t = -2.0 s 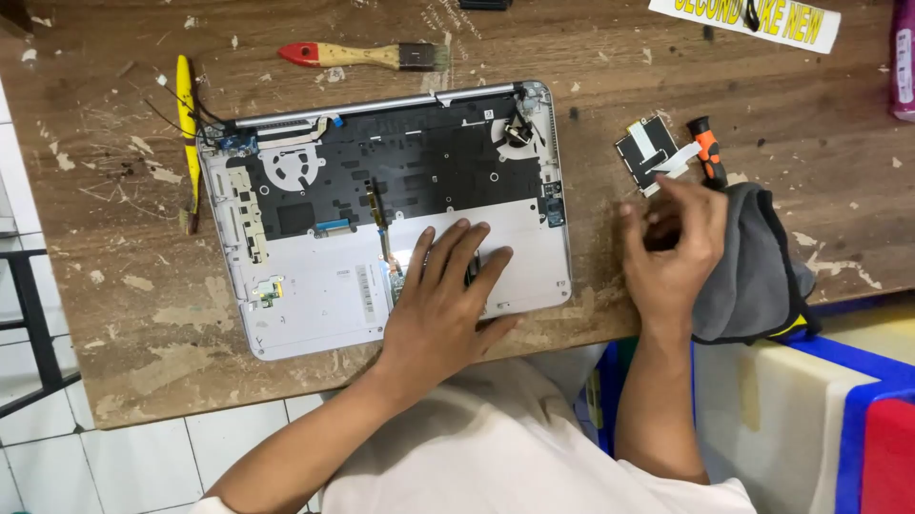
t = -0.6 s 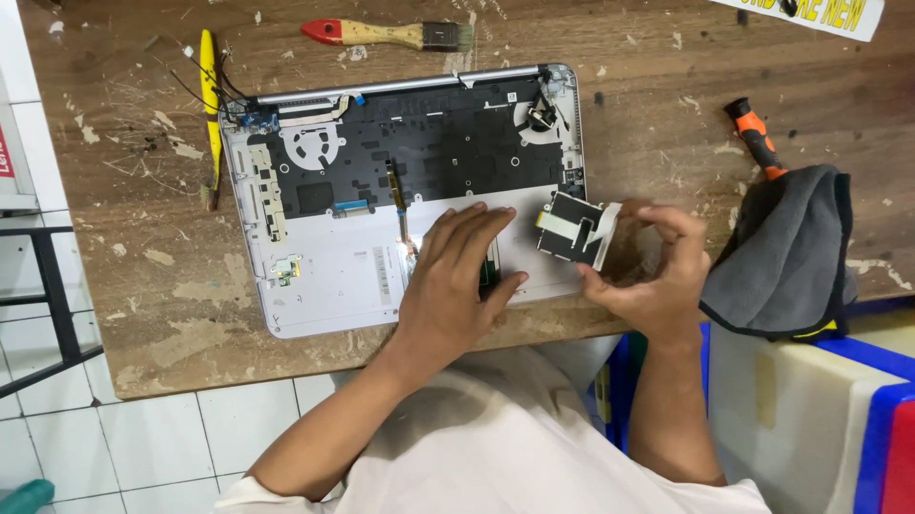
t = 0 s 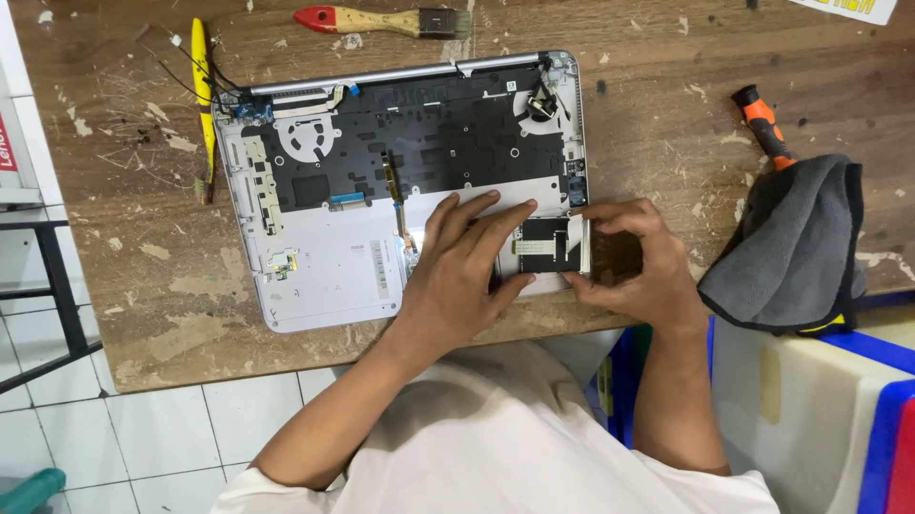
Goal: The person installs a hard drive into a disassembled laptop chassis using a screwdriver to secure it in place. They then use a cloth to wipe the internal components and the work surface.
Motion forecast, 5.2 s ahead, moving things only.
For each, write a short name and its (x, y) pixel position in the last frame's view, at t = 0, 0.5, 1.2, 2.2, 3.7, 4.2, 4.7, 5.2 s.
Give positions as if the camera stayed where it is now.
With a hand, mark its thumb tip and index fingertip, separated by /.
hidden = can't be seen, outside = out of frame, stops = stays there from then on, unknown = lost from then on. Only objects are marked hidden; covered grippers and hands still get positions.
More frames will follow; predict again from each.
orange and black screwdriver: (765, 130) (765, 130) (765, 130) (765, 130) (765, 130) (765, 130) (840, 103) (696, 132)
grey cloth with black trim: (789, 250) (789, 250) (789, 250) (789, 250) (874, 255) (877, 231) stops
left hand: (529, 278)/(532, 203) (528, 273)/(535, 203) (530, 271)/(536, 206) (530, 270)/(535, 218) (535, 261)/(520, 231) (532, 256)/(520, 230) (535, 257)/(520, 231) (480, 315)/(477, 313)
right hand: (558, 271)/(602, 230) (566, 266)/(594, 221) (601, 241)/(652, 182) (575, 253)/(606, 191) (807, 128)/(848, 90) (791, 128)/(794, 129) (781, 129)/(786, 139) (743, 158)/(736, 109)

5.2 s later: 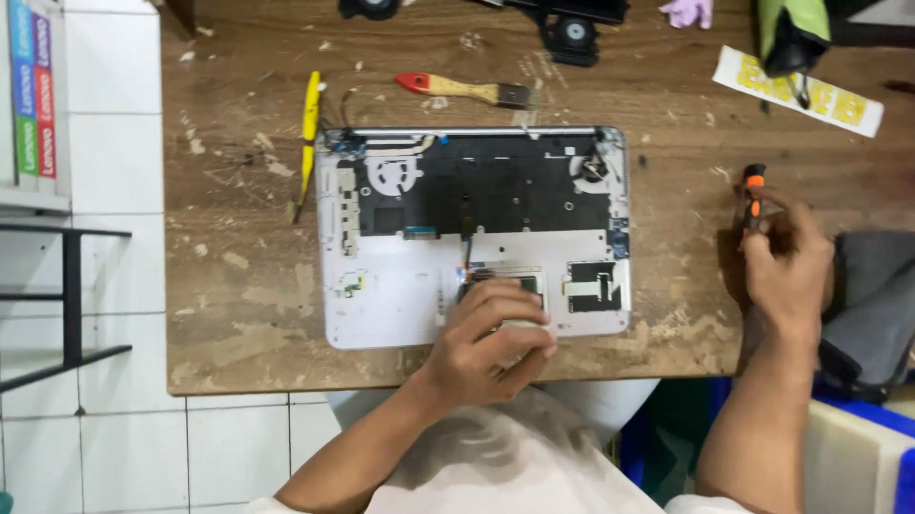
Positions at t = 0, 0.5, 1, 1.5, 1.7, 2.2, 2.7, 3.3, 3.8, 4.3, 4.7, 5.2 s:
orange and black screwdriver: (753, 204) (391, 254) outside (25, 188) (15, 176) outside outside outside outside outside outside outside
left hand: (553, 343)/(549, 341) (258, 286)/(251, 285) (295, 234)/(224, 184) (280, 207)/(241, 162) (270, 203)/(222, 155) (266, 203)/(235, 175) (263, 195)/(242, 157) (267, 199)/(233, 163) (269, 198)/(225, 150) (231, 187)/(212, 153) (230, 191)/(224, 161) (221, 173)/(214, 174)
right hand: (759, 233)/(753, 193) (578, 248)/(581, 238) (399, 257)/(422, 136) (385, 223)/(408, 131) (383, 226)/(406, 134) (379, 218)/(397, 141) (378, 220)/(393, 143) stops

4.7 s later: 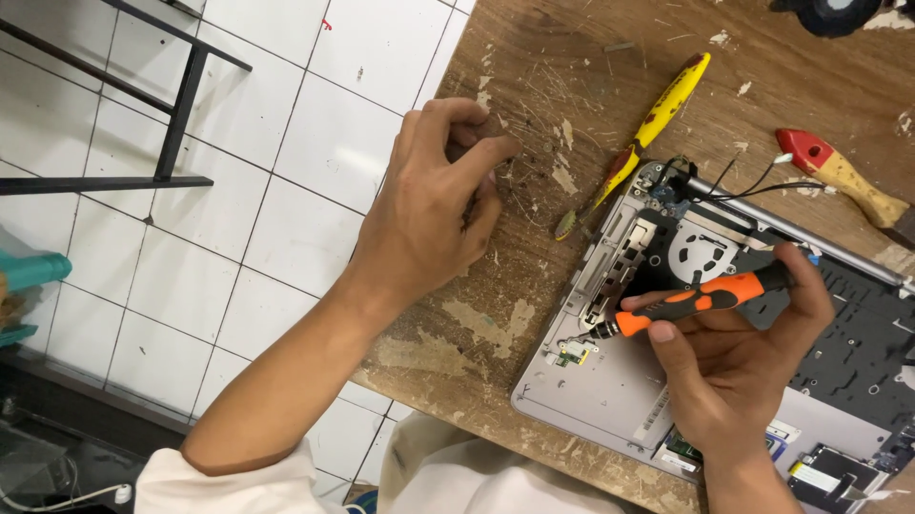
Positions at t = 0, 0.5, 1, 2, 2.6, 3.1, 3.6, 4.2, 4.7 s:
orange and black screwdriver: (692, 300) (692, 301) (695, 300) (829, 488) outside outside outside outside outside
left hand: (487, 179)/(511, 148) (498, 161)/(491, 160) (507, 273)/(510, 266) (611, 426)/(607, 398) (651, 455)/(651, 432) (713, 485)/(714, 471) outside (809, 511)/(828, 498) outside/(827, 489)
right hand: (662, 319)/(770, 257) (663, 320)/(768, 259) (661, 316)/(775, 258) (768, 455)/outside (776, 508)/outside outside outside outside outside

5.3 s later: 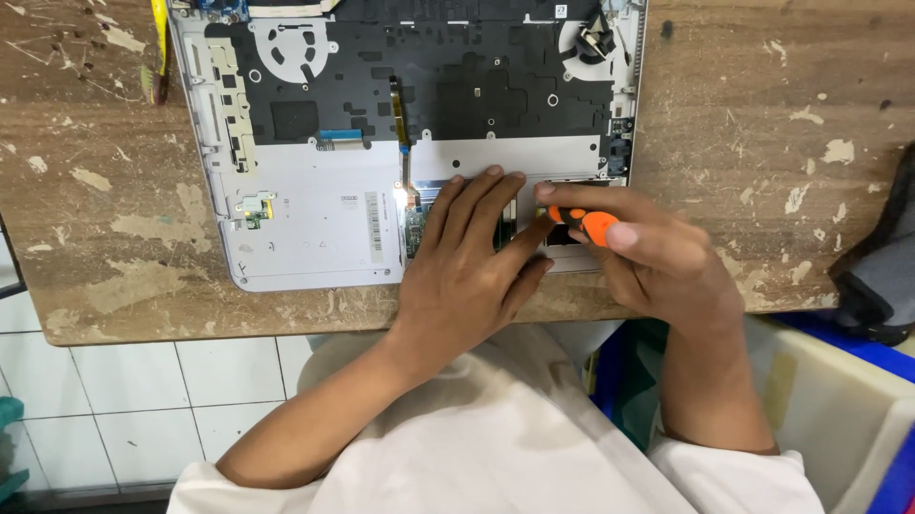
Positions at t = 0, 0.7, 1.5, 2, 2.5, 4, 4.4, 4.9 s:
orange and black screwdriver: (586, 223) (587, 204) (595, 203) (603, 204) (582, 212) (589, 214) (592, 210) (591, 203)
left hand: (549, 253)/(550, 216) (526, 234)/(521, 204) (489, 198)/(515, 167) (536, 186)/(564, 174) (576, 203)/(599, 192) (549, 187)/(577, 174) (500, 186)/(532, 168) (521, 229)/(543, 168)
right hand: (597, 233)/(602, 230) (568, 220)/(623, 180) (561, 220)/(637, 183) (571, 223)/(662, 195) (589, 227)/(615, 191) (576, 222)/(631, 194) (578, 224)/(637, 188) (559, 215)/(636, 183)

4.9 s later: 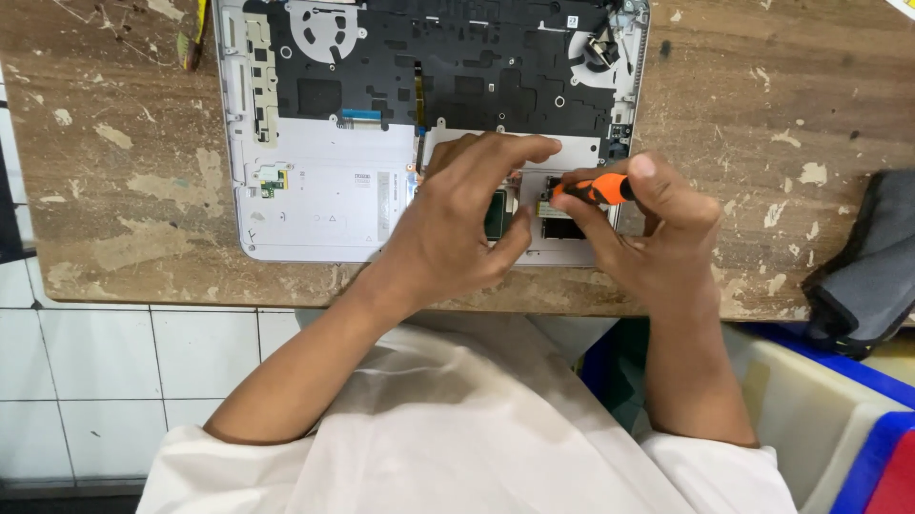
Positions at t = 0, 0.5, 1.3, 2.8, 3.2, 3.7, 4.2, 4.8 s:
orange and black screwdriver: (595, 188) (593, 197) (664, 203) (764, 231) (753, 227) (752, 214) (639, 187) (611, 190)
left hand: (527, 212)/(554, 151) (543, 237)/(580, 129) (565, 245)/(602, 139) (544, 204)/(555, 182) (602, 275)/(606, 185) (582, 268)/(605, 243) (592, 311)/(614, 249) (590, 290)/(616, 252)
right hand: (563, 203)/(639, 164) (556, 204)/(592, 203) (618, 207)/(630, 173) (756, 230)/(720, 210) (761, 222)/(757, 197) (754, 219)/(802, 192) (631, 194)/(712, 151) (608, 203)/(644, 152)

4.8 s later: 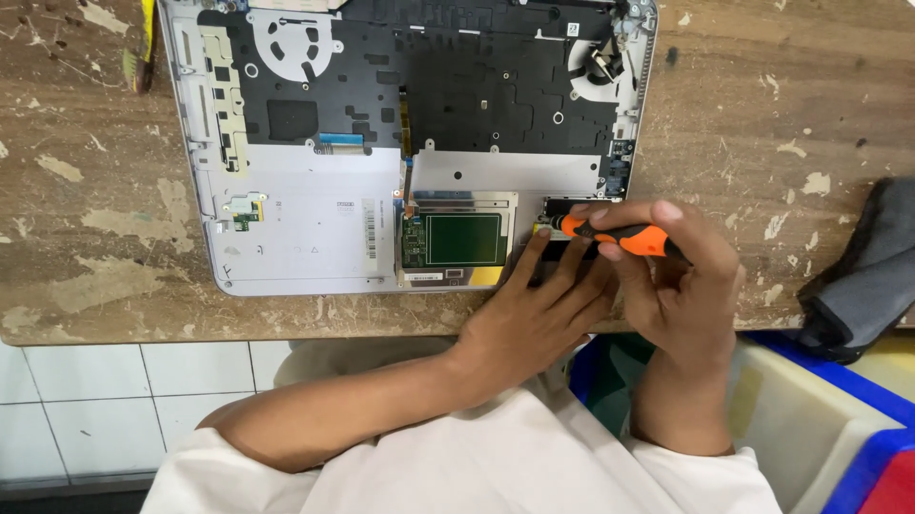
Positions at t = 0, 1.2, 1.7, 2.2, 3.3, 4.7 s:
orange and black screwdriver: (618, 234) (585, 226) (654, 204) (521, 221) (403, 245) (398, 242)
left hand: (589, 313)/(617, 277) (586, 334)/(590, 299) (547, 512)/(570, 499) (600, 155)/(585, 136) (46, 107)/outside (54, 57)/(40, 50)
right hand: (613, 240)/(657, 203) (534, 217)/(569, 215) (586, 193)/(613, 201) (471, 221)/(498, 207) (355, 261)/(371, 246) (349, 260)/(364, 241)

